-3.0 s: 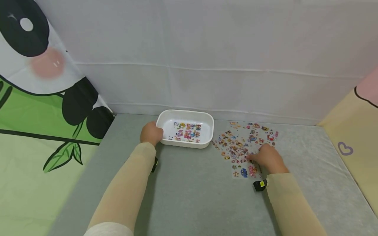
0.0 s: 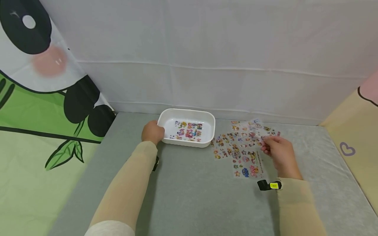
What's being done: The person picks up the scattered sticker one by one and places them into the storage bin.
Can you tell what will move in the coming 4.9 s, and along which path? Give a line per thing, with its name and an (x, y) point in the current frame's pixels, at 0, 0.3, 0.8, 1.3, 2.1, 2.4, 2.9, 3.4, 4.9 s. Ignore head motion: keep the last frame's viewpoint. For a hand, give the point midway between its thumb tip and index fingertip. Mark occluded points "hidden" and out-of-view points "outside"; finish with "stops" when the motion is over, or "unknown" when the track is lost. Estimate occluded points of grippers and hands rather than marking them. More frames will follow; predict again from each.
clear cartoon sticker sheet: (249, 134) (238, 130) (220, 131) (204, 127) (200, 126) (196, 127) (193, 130) (185, 131) (185, 131)
right hand: (258, 138) (248, 136) (227, 132) (214, 128) (208, 127) (204, 128) (203, 132) (206, 132) (229, 144)

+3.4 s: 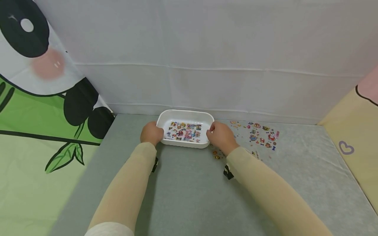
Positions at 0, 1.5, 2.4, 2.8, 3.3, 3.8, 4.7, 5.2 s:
clear cartoon sticker sheet: (220, 151) (220, 151) (220, 151) (220, 151) (223, 146) (224, 144) (228, 141) (233, 135)
right hand: (204, 132) (228, 144) (230, 149) (230, 150) (229, 151) (230, 150) (234, 147) (239, 142)

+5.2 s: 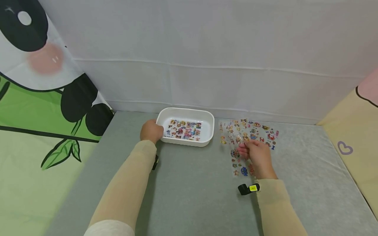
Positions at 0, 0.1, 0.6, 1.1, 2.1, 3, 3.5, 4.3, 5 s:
clear cartoon sticker sheet: (234, 134) (234, 132) (223, 127) (207, 125) (191, 128) (186, 130) stops
right hand: (239, 141) (238, 140) (227, 136) (212, 132) (195, 127) (199, 129) (219, 134) (243, 153) (247, 153)

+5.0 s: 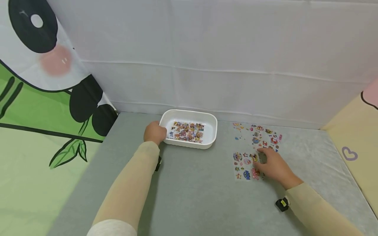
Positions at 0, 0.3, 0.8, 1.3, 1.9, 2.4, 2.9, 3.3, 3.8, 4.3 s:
clear sticker sheet with blue and pink figures: (248, 167) (248, 167) (248, 166) (249, 167) (249, 167) (245, 166) (244, 163) (244, 162) (243, 155) (239, 141)
right hand: (250, 156) (249, 158) (249, 157) (250, 157) (249, 159) (250, 158) (250, 157) (251, 157) (252, 151) (247, 142)

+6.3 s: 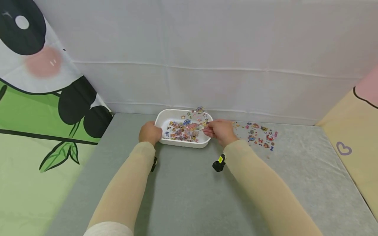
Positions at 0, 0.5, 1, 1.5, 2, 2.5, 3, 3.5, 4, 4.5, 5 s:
clear sticker sheet with blue and pink figures: (196, 122) (191, 127) (189, 128) (183, 132) stops
right hand: (202, 124) (199, 128) (198, 129) (200, 128) (212, 129) (231, 130) (256, 131) (262, 135) (264, 137) (265, 135) (265, 134)

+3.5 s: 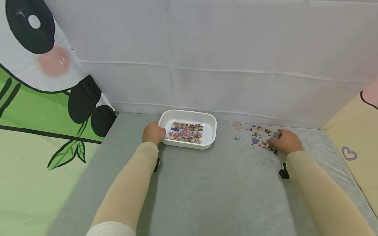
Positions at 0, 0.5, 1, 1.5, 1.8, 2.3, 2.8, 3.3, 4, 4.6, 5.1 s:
clear sticker sheet with red and pink figures: (265, 138) (265, 138) (265, 138) (265, 138) (265, 138) (266, 138) (266, 138) (268, 138) (274, 130) (266, 126) (254, 130)
right hand: (266, 138) (267, 140) (269, 137) (269, 137) (269, 137) (269, 138) (270, 136) (274, 133) (280, 128) (270, 125) (258, 127)

